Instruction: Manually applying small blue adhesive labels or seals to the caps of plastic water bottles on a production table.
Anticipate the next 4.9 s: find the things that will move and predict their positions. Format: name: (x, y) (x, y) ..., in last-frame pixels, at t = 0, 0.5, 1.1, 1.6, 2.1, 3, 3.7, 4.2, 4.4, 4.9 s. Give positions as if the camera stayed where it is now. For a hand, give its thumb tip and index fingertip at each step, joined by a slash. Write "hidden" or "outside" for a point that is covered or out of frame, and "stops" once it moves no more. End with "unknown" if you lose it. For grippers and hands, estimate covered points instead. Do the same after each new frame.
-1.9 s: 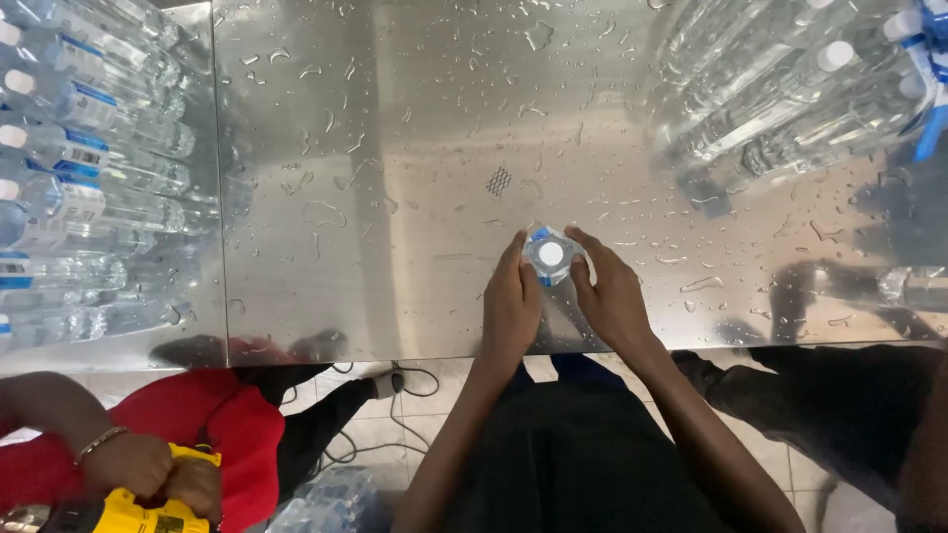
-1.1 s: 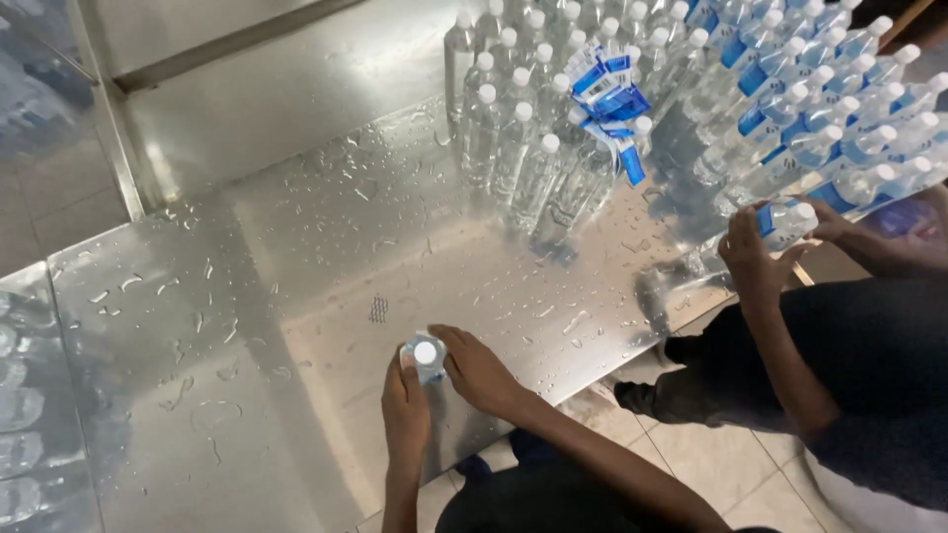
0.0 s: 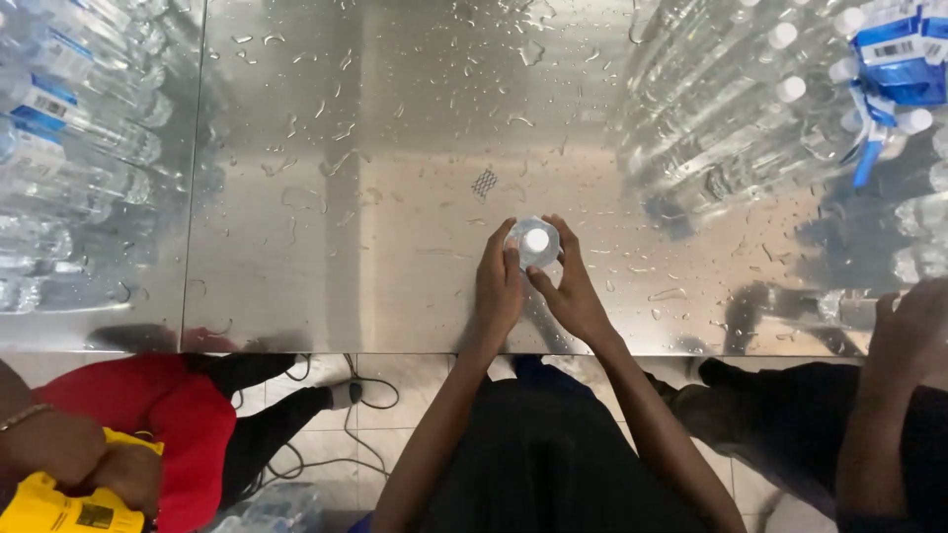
clear water bottle with blue-white sleeve: (535, 246) (530, 252) (530, 263) (538, 263) (521, 262) (341, 276) (262, 251) stops
clear water bottle with white cap: (718, 141) (718, 141) (718, 141) (718, 141) (718, 141) (718, 141) (718, 141) (718, 141) (718, 141) (658, 181)
blue and white label sleeve: hidden hidden hidden hidden hidden hidden (861, 118) (559, 261) (570, 279) (550, 279)
left hand: (510, 240)/(510, 219) (496, 240)/(507, 222) (507, 281)/(503, 266) (521, 273)/(515, 271) (498, 274)/(488, 257) (383, 294)/(328, 280) (353, 289)/(313, 295) (543, 238)/(547, 230) (563, 273)/(547, 255) (546, 277)/(542, 266)
right hand: (527, 266)/(553, 217) (523, 266)/(553, 218) (538, 297)/(569, 239) (513, 284)/(542, 245) (494, 277)/(543, 246) (331, 310)/(354, 250) (848, 125)/(855, 129) (574, 280)/(572, 272) (694, 190)/(727, 160) (640, 182)/(695, 149)

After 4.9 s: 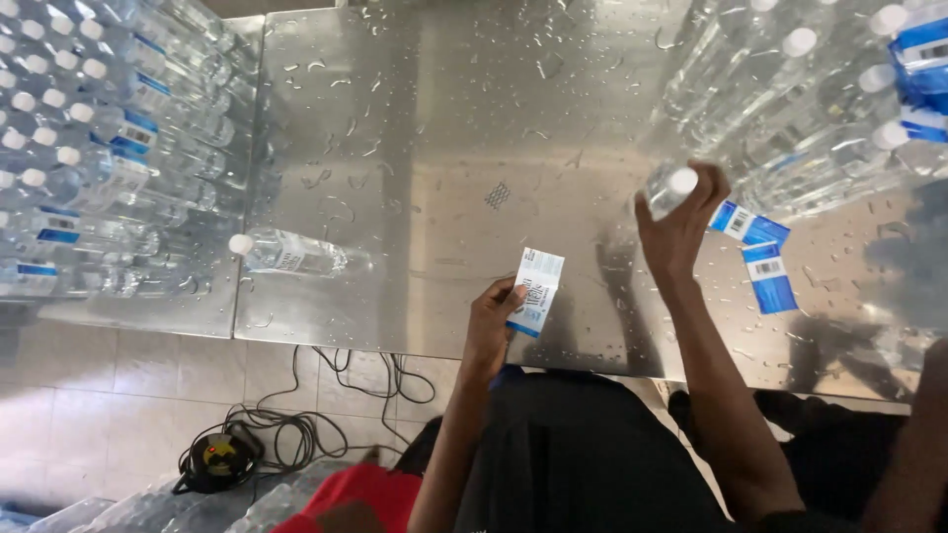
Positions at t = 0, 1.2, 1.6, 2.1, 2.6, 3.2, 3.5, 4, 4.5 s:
clear water bottle with white cap: (665, 194) (556, 265) stops
blue and white label sleeve: (535, 292) (493, 348) (527, 329) (557, 293) (556, 286) (556, 261) stops
left hand: (529, 289)/(530, 278) (496, 293)/(479, 343) (540, 322)/(537, 302) (549, 259)/(560, 265) (544, 294)/(536, 255) (539, 240)/(548, 234) (539, 242)/(547, 234) (535, 258)/(544, 231) (541, 250)/(547, 224)
right hand: (640, 196)/(692, 164) (506, 298)/(518, 338) (556, 271)/(565, 279) (562, 295)/(572, 284) (571, 277)/(567, 259) (576, 269)/(575, 251) (570, 265)/(585, 246) (570, 253)/(580, 236) (579, 263)/(579, 240)

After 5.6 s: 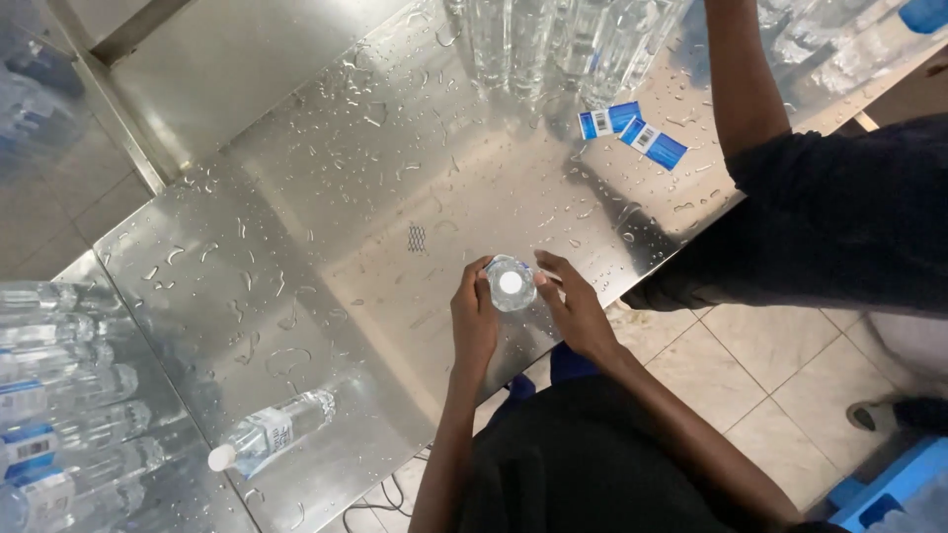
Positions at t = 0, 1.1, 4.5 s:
clear water bottle with white cap: (510, 283) (510, 288) (247, 351)
blue and white label sleeve: (510, 281) (511, 291) (232, 351)
left hand: (481, 272)/(492, 256) (484, 304)/(482, 297) (472, 342)/(439, 336)
right hand: (537, 270)/(538, 254) (543, 274)/(526, 264) (588, 71)/(649, 54)

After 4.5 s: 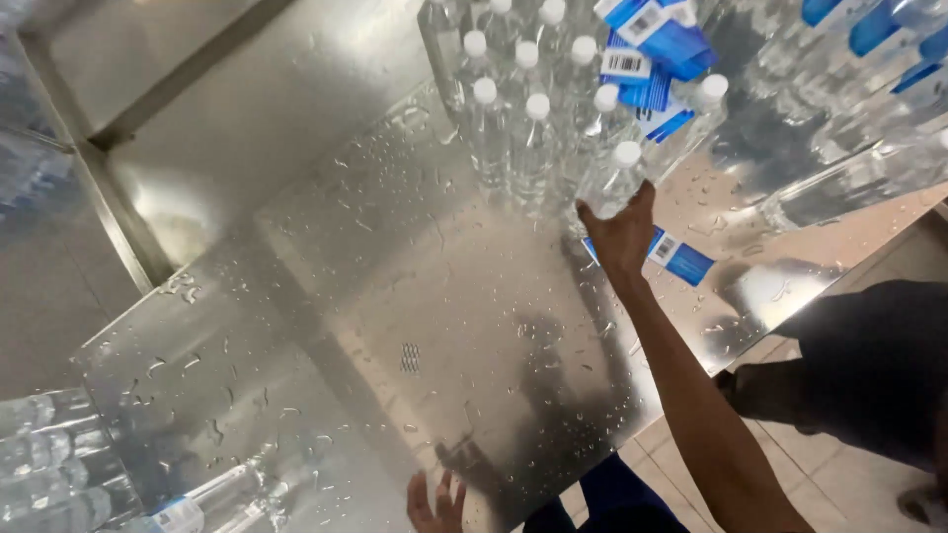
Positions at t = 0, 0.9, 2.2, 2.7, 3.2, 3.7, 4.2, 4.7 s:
clear water bottle with white cap: (610, 184) (472, 437) stops
blue and white label sleeve: (680, 258) (662, 265) (439, 471) (452, 454) (496, 466) (504, 461) (495, 476) (516, 490)
left hand: (448, 507)/(414, 485) (502, 456)/(442, 419) (415, 510)/(418, 499) (431, 421)/(443, 480) (488, 495)/(471, 434) (510, 452)/(484, 448) (470, 461)/(464, 442) (492, 504)/(486, 489)
right hand: (578, 201)/(647, 182) (661, 290)/(661, 268) (439, 417)/(470, 450) (436, 499)/(462, 499) (474, 412)/(514, 436) (511, 432)/(501, 398) (512, 444)/(490, 421) (543, 475)/(518, 463)

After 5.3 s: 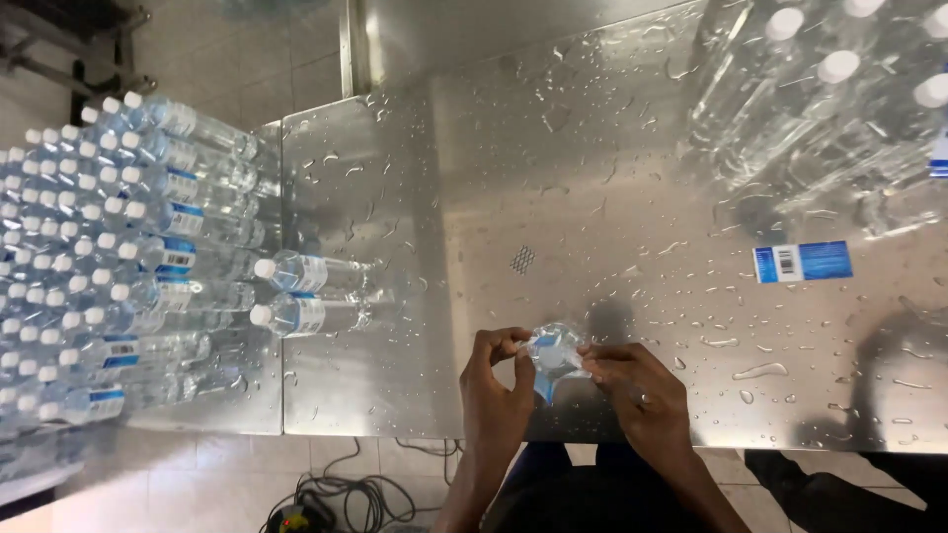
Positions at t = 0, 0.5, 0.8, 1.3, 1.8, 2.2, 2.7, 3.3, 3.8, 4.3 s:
left hand: (522, 354)/(519, 347) (533, 351)/(534, 332) (549, 383)/(528, 330) (542, 370)/(530, 324) (539, 355)/(541, 319) (537, 345)/(552, 315) (540, 327)/(554, 310) (540, 367)/(538, 314) (532, 353)/(513, 310) (544, 370)/(521, 326)
right hand: (597, 371)/(585, 366) (577, 387)/(577, 351) (580, 378)/(570, 343) (582, 358)/(571, 318) (588, 338)/(574, 310) (588, 337)/(570, 314) (581, 336)/(570, 314) (572, 369)/(576, 325) (572, 351)/(569, 317) (582, 354)/(578, 320)

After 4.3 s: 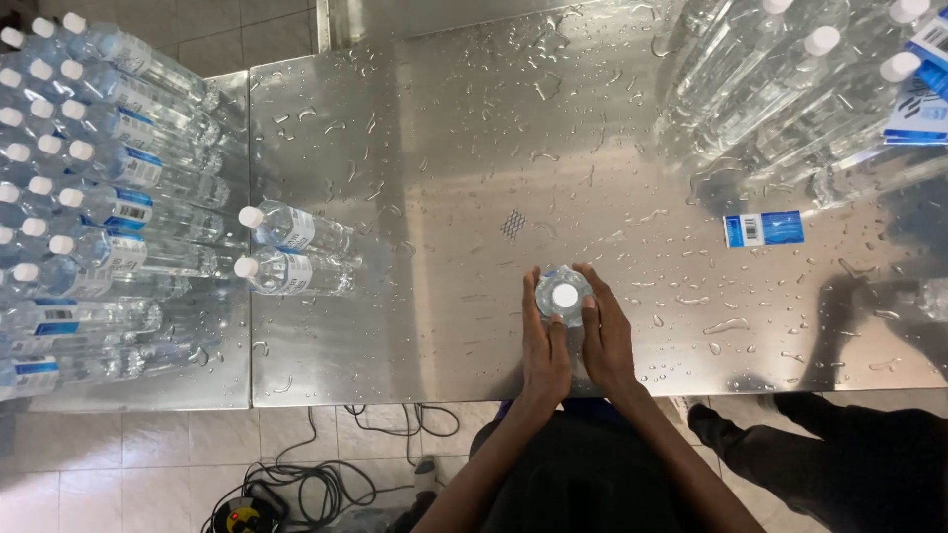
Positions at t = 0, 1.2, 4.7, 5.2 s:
clear water bottle with white cap: (563, 296) (570, 300) (594, 306) (622, 283)
blue and white label sleeve: (561, 293) (571, 297) (586, 312) (613, 291)
left hand: (552, 314)/(527, 274) (550, 312)/(542, 274) (567, 300)/(583, 277) (567, 296)/(579, 273)

